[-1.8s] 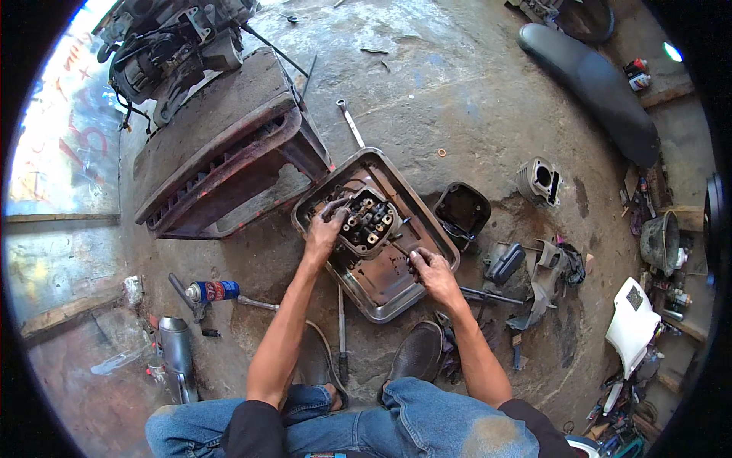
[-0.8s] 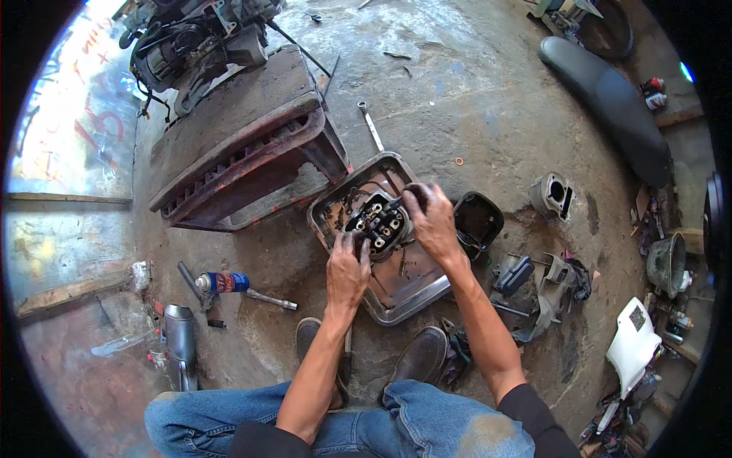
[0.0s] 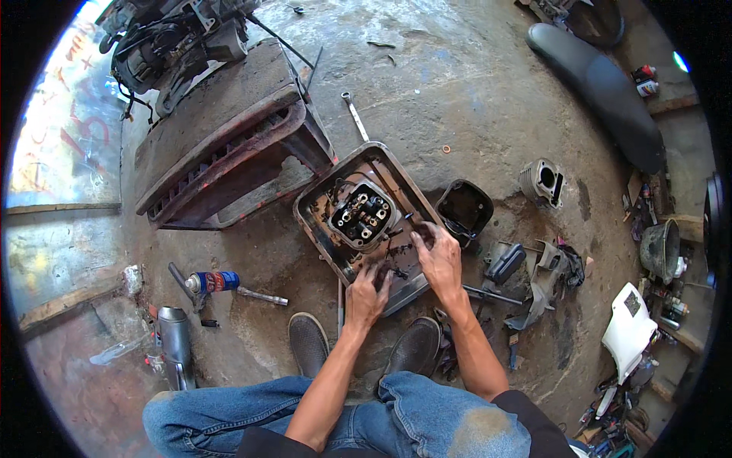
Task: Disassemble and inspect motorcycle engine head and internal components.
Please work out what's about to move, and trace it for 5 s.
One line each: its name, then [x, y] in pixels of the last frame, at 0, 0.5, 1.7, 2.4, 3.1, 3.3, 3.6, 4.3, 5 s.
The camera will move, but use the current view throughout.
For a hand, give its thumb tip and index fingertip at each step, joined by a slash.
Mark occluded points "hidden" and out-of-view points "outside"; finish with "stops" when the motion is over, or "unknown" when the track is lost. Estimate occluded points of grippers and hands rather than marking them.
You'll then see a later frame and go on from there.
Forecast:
engine cylinder head: [365, 216] [365, 216] [365, 216] [365, 216] [365, 216] [365, 211] [369, 211] [363, 208] [362, 237]
steel parts tray: [373, 229] [373, 229] [373, 229] [373, 229] [373, 229] [377, 229] [382, 229] [384, 226] [409, 198]
left hand: [389, 275]/[386, 267] [382, 263]/[375, 252] [349, 228]/[340, 213] [356, 242]/[341, 232] [343, 233]/[354, 228] [344, 227]/[355, 228] [338, 222]/[353, 225] [327, 208]/[344, 209] [327, 209]/[325, 197]
right hand: [417, 234]/[426, 227] [397, 202]/[394, 190] [397, 210]/[399, 196] [401, 202]/[404, 191] [448, 264]/[465, 257] [437, 265]/[456, 262] [440, 260]/[445, 259] [454, 245]/[454, 245] [479, 218]/[485, 219]

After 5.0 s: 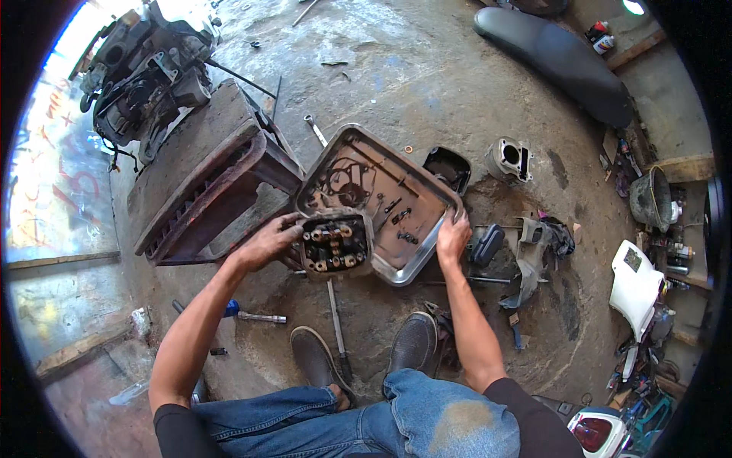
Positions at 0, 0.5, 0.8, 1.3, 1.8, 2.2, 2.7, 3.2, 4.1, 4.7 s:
engine cylinder head: [335, 244] [354, 268] [355, 254] stops
steel parts tray: [380, 202] [390, 158] [375, 162] [383, 151] [374, 158] stops
left hand: [302, 225]/[301, 215] [337, 256]/[336, 245] [348, 241]/[348, 232] [326, 243]/[319, 240] [249, 344]/[253, 333] [269, 371]/[272, 364] [298, 315]/[307, 312] [275, 325]/[283, 322] [268, 339]/[274, 337] [266, 354]/[271, 352]
right hand: [452, 208]/[459, 208] [459, 161]/[467, 163] [445, 178]/[470, 175] [434, 198]/[448, 176] [367, 266]/[360, 225] [368, 267]/[361, 228] [411, 341]/[422, 316] [429, 359]/[432, 349] [446, 341]/[450, 331] [450, 340]/[465, 320]

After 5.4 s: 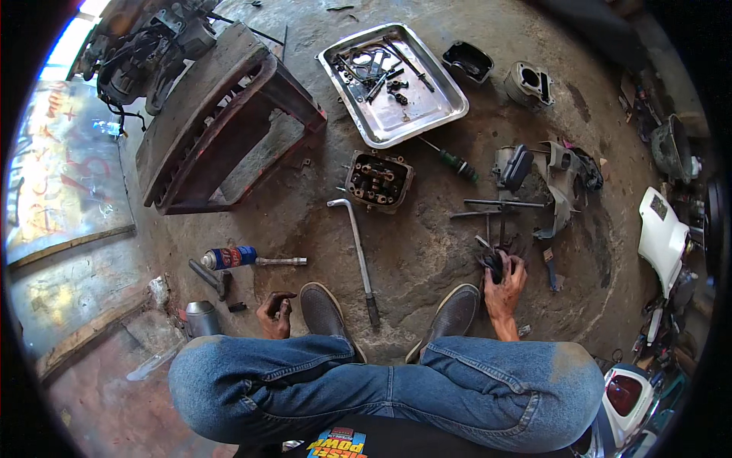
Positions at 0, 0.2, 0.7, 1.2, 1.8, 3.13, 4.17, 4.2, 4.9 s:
purple rag: [494, 259] [494, 259] [494, 259] [494, 259] [494, 259] [494, 259] [377, 193] [370, 206] [361, 222]
long L-shaped socket wrench: [361, 258] [361, 258] [361, 258] [353, 250] [343, 240] [521, 269] [540, 308] stops
dark-handled pliers: [491, 258] [511, 268] [525, 280] stops
left hand: [286, 301]/[291, 298] [287, 303]/[292, 302] [297, 294]/[301, 292] [344, 276]/[347, 274] [360, 290]/[355, 282] [354, 187]/[335, 183] [359, 215]/[362, 221] [357, 216]/[360, 221] [331, 218]/[342, 238]
right hand: [490, 272]/[501, 251] [505, 279]/[521, 264] [487, 290]/[497, 277] [367, 293]/[375, 263] [346, 247]/[361, 229] [517, 287]/[531, 279] [417, 190]/[401, 173] [402, 196]/[388, 182] [376, 207]/[370, 200]

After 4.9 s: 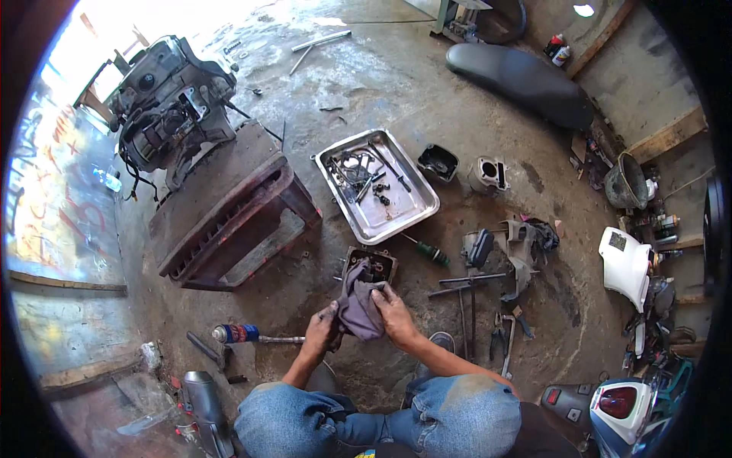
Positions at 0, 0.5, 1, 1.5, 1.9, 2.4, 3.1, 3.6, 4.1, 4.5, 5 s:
engine cylinder head: [371, 267] [371, 267] [371, 267] [371, 267] [365, 271] [362, 271] [441, 316] [377, 300] [368, 311] stops
purple rag: [359, 305] [364, 308] [354, 305] [335, 318] [336, 328] [333, 320] [388, 290] [372, 265] [361, 272] [366, 270] [402, 276]
left hand: [333, 302]/[342, 319] [355, 304]/[355, 305] [333, 290]/[334, 295] [296, 307]/[306, 304] [328, 320]/[329, 319] [317, 302]/[321, 295] [358, 278]/[363, 269] [350, 291]/[349, 291] [313, 289]/[318, 284] [334, 273]/[338, 266] [362, 287]/[359, 275]
right hand: [370, 293]/[363, 287] [364, 306]/[365, 302] [351, 310]/[359, 296] [358, 321]/[355, 315] [362, 291]/[362, 253] [366, 285]/[360, 250] [455, 304]/[459, 292] [378, 292]/[407, 273] [391, 289]/[396, 272] [400, 280]/[386, 268] [397, 266]/[400, 253]

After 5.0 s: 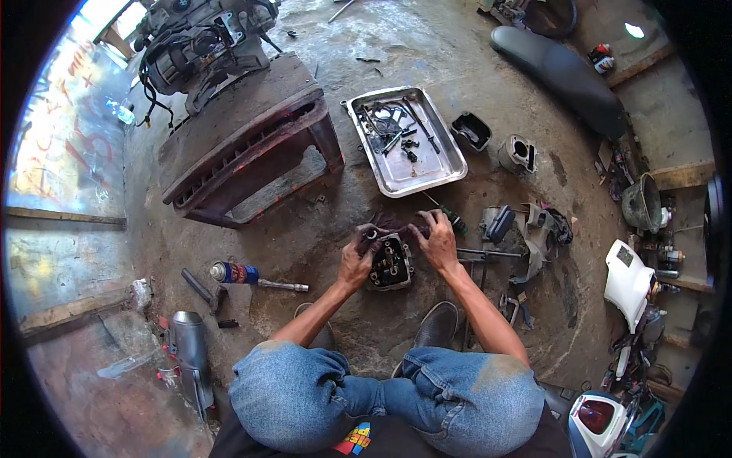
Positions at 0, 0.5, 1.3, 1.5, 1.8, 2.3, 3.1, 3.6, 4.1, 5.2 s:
short steel socket: [369, 236] [370, 239] [370, 244] [371, 251] [369, 249] [365, 244] [370, 247] [373, 248] hidden hidden
right hand: [415, 227]/[420, 214] [336, 233]/[339, 219] [303, 199]/[317, 191] [313, 205]/[317, 198] [335, 237]/[338, 234] [345, 151]/[346, 168] [331, 223]/[346, 224] [312, 198]/[340, 203] [340, 230]/[352, 231] [328, 221]/[351, 223]

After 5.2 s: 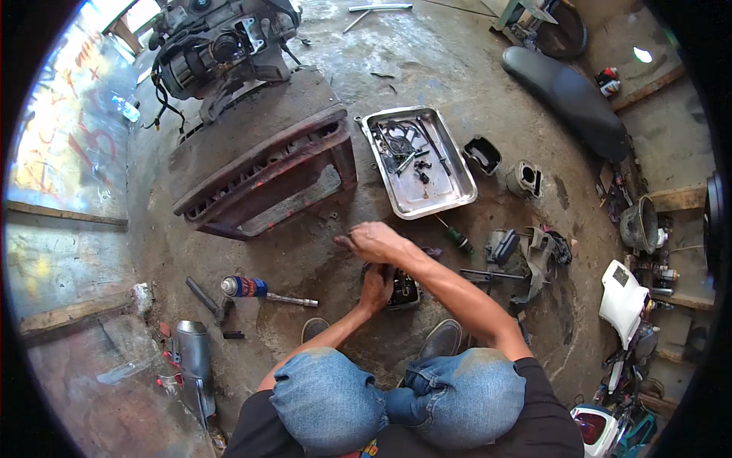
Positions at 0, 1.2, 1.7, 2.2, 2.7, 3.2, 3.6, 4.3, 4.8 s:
short steel socket: hidden [371, 252] [338, 256] [351, 283] [351, 283] [353, 280] hidden hidden hidden
small dark valve spring: hidden hidden [386, 261] [390, 264] [409, 245] [409, 247] [405, 253] [401, 270] [394, 274]
left hand: [391, 269]/[388, 255] [377, 254]/[377, 249] [342, 260]/[344, 255] [355, 284]/[352, 273] [355, 286]/[353, 273] [358, 287]/[357, 267] [364, 287]/[374, 266] [363, 286]/[376, 265] [391, 277]/[397, 254]
right hand: [338, 239]/[360, 241] [398, 250]/[402, 239] [392, 277]/[390, 258] [392, 278]/[391, 263] [406, 257]/[407, 240] [414, 255]/[418, 237] [406, 264]/[414, 243] [401, 281]/[409, 253] [399, 288]/[406, 260]

